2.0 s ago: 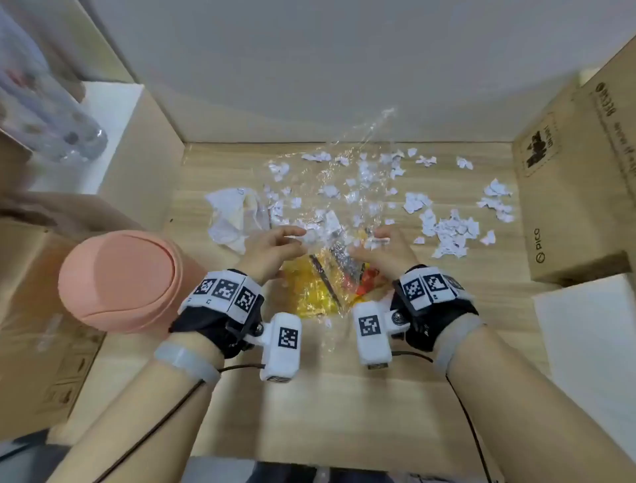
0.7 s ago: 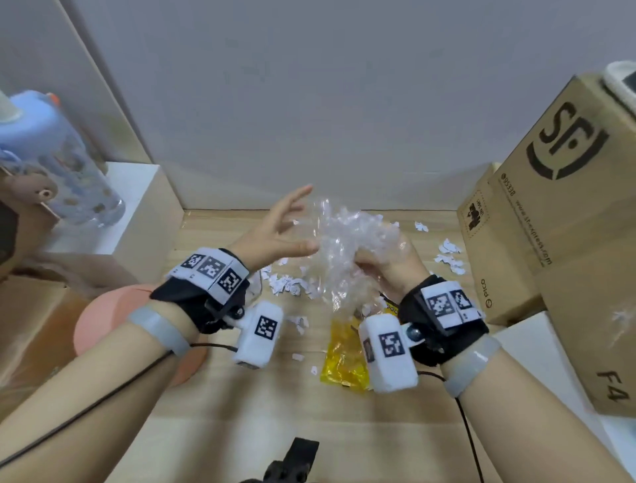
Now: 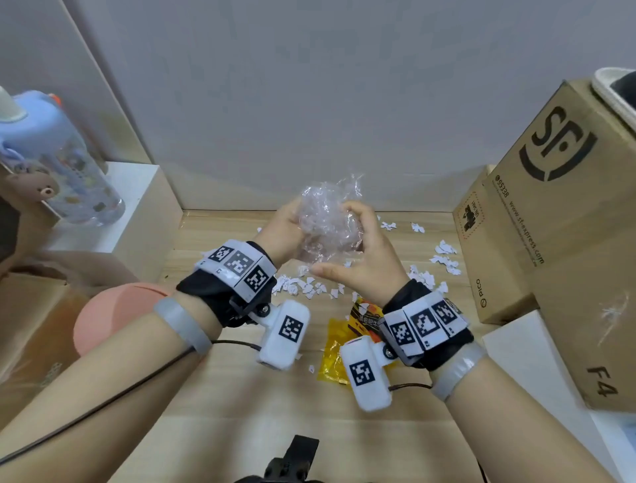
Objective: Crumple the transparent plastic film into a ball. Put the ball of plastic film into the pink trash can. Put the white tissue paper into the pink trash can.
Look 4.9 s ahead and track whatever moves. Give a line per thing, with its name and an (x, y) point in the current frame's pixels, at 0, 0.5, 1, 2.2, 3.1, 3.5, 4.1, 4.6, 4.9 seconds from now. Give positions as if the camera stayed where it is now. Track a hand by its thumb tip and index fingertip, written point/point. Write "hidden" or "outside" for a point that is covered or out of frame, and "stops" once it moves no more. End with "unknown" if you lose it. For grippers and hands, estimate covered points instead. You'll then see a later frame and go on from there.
transparent plastic film: (330, 221) (345, 234) (346, 239) (316, 268) (183, 276) (149, 293) (147, 309) (159, 308) (193, 303)
pink swing-lid trash can: (117, 315) (117, 315) (117, 315) (117, 315) (134, 336) (122, 334) (114, 329) (131, 327) (158, 313)
left hand: (320, 222)/(337, 204) (338, 250)/(350, 212) (371, 248)/(363, 232) (322, 265)/(331, 265) (117, 293)/(121, 274) (123, 292)/(117, 274) (120, 292)/(117, 273) (137, 290)/(120, 276) (161, 281)/(144, 267)
right hand: (308, 266)/(337, 204) (326, 257)/(337, 210) (321, 252)/(329, 231) (306, 273)/(291, 222) (177, 300)/(178, 268) (155, 310)/(160, 259) (152, 331)/(162, 299) (153, 327)/(172, 320) (230, 293)/(222, 278)

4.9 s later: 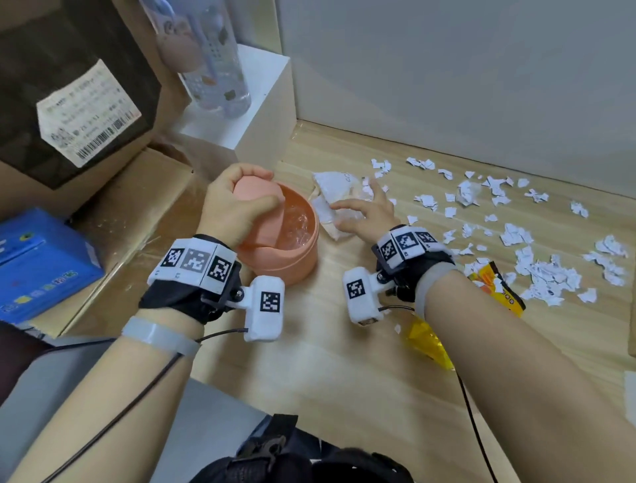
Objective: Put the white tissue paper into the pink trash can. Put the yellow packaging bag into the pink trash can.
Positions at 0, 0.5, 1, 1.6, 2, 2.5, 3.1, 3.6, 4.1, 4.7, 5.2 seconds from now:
pink swing-lid trash can: (276, 229) (293, 226) (302, 230) (296, 226) (310, 228) (339, 240) (344, 244) (336, 237) (326, 235) stops
white tissue paper: (335, 199) (346, 158) (334, 197) (326, 214) (328, 222) (356, 237) stops
orange and black printed snack wrapper: (500, 287) (500, 287) (500, 287) (500, 287) (500, 287) (496, 292) (481, 282) (479, 233) (353, 214) (347, 224) (343, 241)
left hand: (281, 194)/(270, 174) (287, 192)/(278, 175) (306, 193)/(302, 174) (314, 198)/(310, 176) (322, 198)/(315, 177) (336, 198)/(333, 180) (350, 200)/(343, 182) (348, 201)/(340, 181) (349, 202)/(340, 179) (348, 202)/(339, 181) (341, 202)/(338, 180)
right hand: (337, 225)/(331, 206) (357, 186)/(359, 175) (378, 201)/(356, 206) (299, 259)/(323, 253) (306, 259)/(320, 254) (448, 300)/(499, 281) (476, 309)/(476, 314) (466, 245)/(466, 237) (355, 231)/(351, 213) (353, 229)/(358, 203) (341, 234)/(344, 259)

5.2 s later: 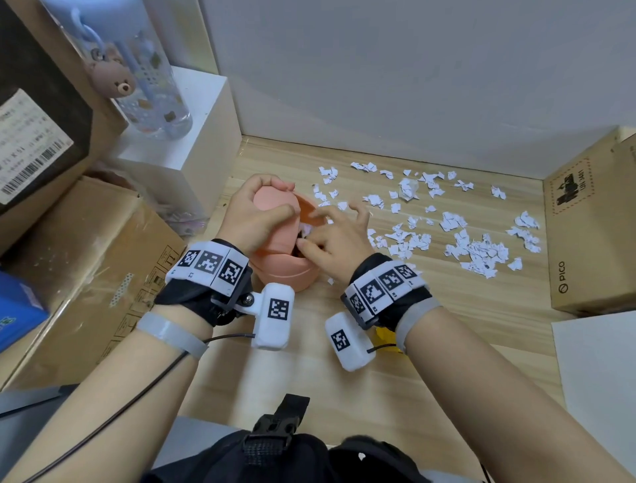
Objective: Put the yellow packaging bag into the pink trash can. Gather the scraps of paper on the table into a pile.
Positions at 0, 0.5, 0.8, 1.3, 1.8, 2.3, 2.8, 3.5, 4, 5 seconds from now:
pink swing-lid trash can: (284, 239) (285, 239) (284, 239) (285, 239) (286, 240) (278, 234) (285, 240) (251, 222) (222, 224) (222, 224)
translucent yellow packaging bag: (385, 338) (385, 338) (400, 328) (393, 323) (314, 225) hidden hidden (263, 212) stops
white paper scraps: (437, 221) (437, 221) (437, 221) (437, 221) (437, 221) (437, 221) (437, 221) (437, 221) (422, 230) (409, 240)
left hand: (294, 208)/(287, 189) (298, 205)/(289, 192) (295, 206)/(287, 192) (299, 209)/(291, 194) (298, 209)/(289, 193) (295, 209)/(289, 190) (295, 209)/(286, 191) (262, 189)/(245, 160) (353, 212)/(334, 192) (359, 183)/(352, 168)
right hand: (297, 239)/(304, 263) (353, 238)/(356, 229) (397, 355)/(388, 302) (388, 310)/(385, 295) (313, 230)/(317, 214) (304, 161)/(269, 206) (315, 181)/(294, 223) (392, 207)/(368, 215) (479, 247)/(494, 239) (487, 211)/(492, 206)

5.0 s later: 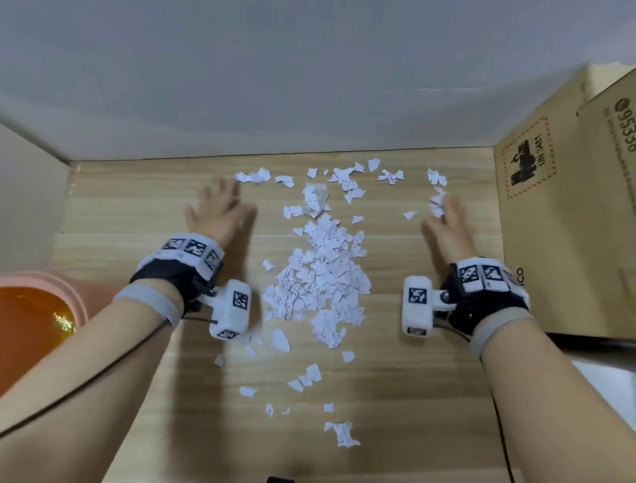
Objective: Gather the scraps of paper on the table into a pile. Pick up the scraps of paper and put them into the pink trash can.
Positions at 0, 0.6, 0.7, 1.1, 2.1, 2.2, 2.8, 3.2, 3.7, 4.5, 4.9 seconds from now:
white paper scraps: (323, 274) (327, 263) (327, 261) (320, 265) (321, 345) (317, 341) (322, 339) (317, 336) (312, 342) (306, 336) (304, 342)
left hand: (247, 203)/(238, 180) (306, 182)/(302, 156) (322, 182)/(316, 150) (313, 177)/(310, 150) (307, 319)/(320, 295) (299, 306)/(312, 277) (313, 188)/(307, 162) (303, 276)/(315, 253) (244, 326)/(241, 285) (261, 359)/(273, 364) (244, 317)/(246, 288)
right hand: (419, 216)/(429, 198) (381, 188)/(394, 159) (358, 183)/(369, 156) (351, 168)/(345, 154) (329, 305)/(319, 298) (333, 291)/(322, 281) (311, 192)/(308, 164) (336, 271)/(320, 263) (348, 336)/(357, 298) (298, 371)/(301, 403) (345, 278)/(356, 242)

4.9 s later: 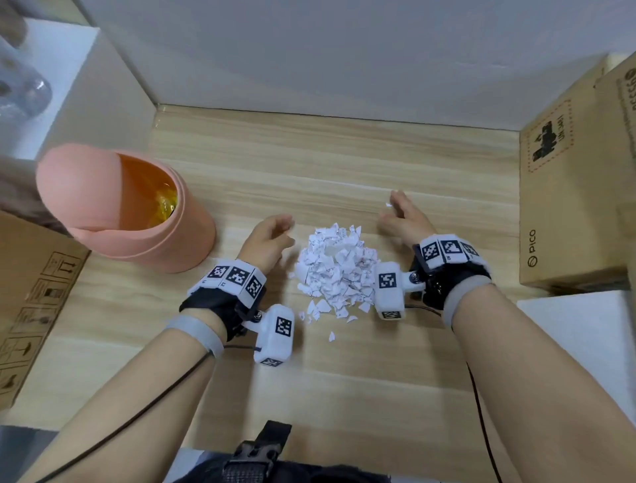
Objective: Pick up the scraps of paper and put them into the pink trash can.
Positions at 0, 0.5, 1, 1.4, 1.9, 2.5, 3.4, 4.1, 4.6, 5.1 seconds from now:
pink swing-lid trash can: (127, 209) (127, 209) (127, 209) (204, 211) (241, 217) (234, 218) (228, 218) (241, 216) stops
white paper scraps: (336, 269) (338, 275) (318, 281) (311, 289) (163, 233) (93, 427) (93, 427) (302, 299) (293, 290) (253, 232)
left hand: (289, 239)/(292, 218) (317, 226)/(329, 207) (87, 137)/(72, 87) (184, 194)/(159, 133) (220, 186)/(205, 131) (209, 190)/(209, 137) (216, 192)/(209, 138) (216, 188)/(201, 143) (215, 191)/(200, 145) (217, 192)/(195, 142)
right hand: (377, 218)/(388, 194) (342, 253)/(344, 220) (336, 315)/(311, 266) (351, 281)/(337, 271) (262, 213)/(254, 199) (233, 224)/(220, 186) (258, 132)/(223, 163) (325, 287)/(356, 244) (316, 291)/(309, 277) (299, 218)/(297, 203)

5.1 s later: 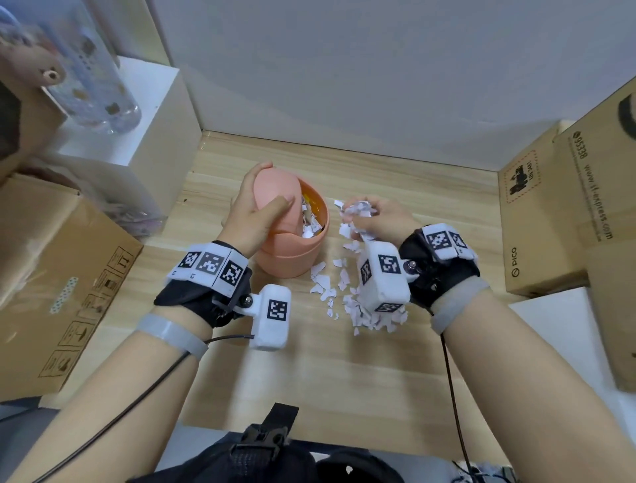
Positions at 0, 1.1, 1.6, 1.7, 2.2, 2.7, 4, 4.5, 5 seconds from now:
pink swing-lid trash can: (289, 223) (274, 220) (282, 220) (283, 220) (283, 221) (292, 224) (288, 224) (281, 222) (281, 220)
white paper scraps: (356, 214) (352, 300) (352, 300) (352, 300) (352, 300) (366, 303) (337, 194) (306, 213) (306, 213)
right hand: (344, 223)/(344, 210) (314, 164)/(288, 186) (331, 159)/(311, 212) (326, 172)/(317, 205) (335, 164)/(311, 191) (374, 340)/(388, 298) (322, 211)/(324, 199) (317, 155)/(318, 185) (308, 171)/(308, 203)

